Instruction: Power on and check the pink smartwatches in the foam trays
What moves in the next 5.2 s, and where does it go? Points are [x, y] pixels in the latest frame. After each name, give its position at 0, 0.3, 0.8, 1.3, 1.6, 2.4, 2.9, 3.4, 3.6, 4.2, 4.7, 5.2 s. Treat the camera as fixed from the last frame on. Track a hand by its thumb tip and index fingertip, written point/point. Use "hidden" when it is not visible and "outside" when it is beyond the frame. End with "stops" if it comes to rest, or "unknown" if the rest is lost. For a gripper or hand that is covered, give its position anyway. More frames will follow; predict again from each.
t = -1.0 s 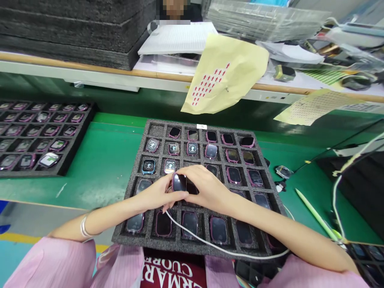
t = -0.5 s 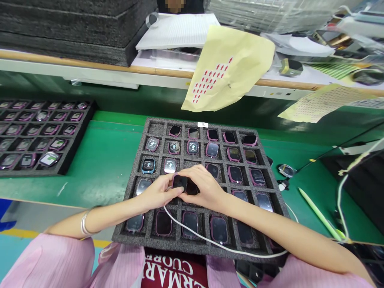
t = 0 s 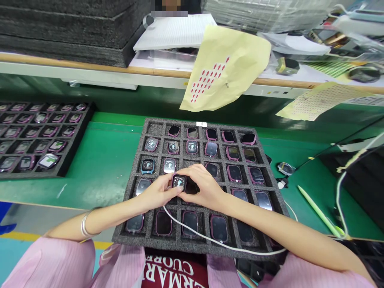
pink smartwatch: [178, 182] [179, 182] [193, 169] hidden hidden hidden hidden hidden hidden hidden hidden [196, 171]
pink smartwatch: [211, 170] [211, 170] [214, 170] [217, 171] [216, 173] [197, 177] [199, 181] [198, 182] [198, 181] [197, 182] [197, 182] [218, 168]
black charging dock with white cable: [176, 190] [177, 189] [179, 183] [198, 176] [196, 178] [193, 184] [195, 187] [194, 187] [194, 187] [194, 188] [194, 188] [194, 182]
left hand: [187, 187]/[187, 179] [186, 187]/[187, 178] [188, 197]/[186, 181] [207, 194]/[201, 185] [205, 195]/[200, 186] [206, 184]/[202, 181] [206, 186]/[202, 179] [205, 187]/[200, 180] [204, 188]/[199, 181] [203, 188]/[199, 182] [202, 189]/[199, 183] [204, 199]/[200, 183]
right hand: [179, 190]/[177, 176] [179, 191]/[176, 175] [191, 177]/[190, 163] [213, 180]/[215, 166] [212, 180]/[216, 168] [198, 186]/[194, 172] [198, 189]/[195, 175] [197, 189]/[195, 175] [197, 189]/[195, 175] [199, 191]/[195, 176] [198, 191]/[195, 176] [214, 180]/[213, 166]

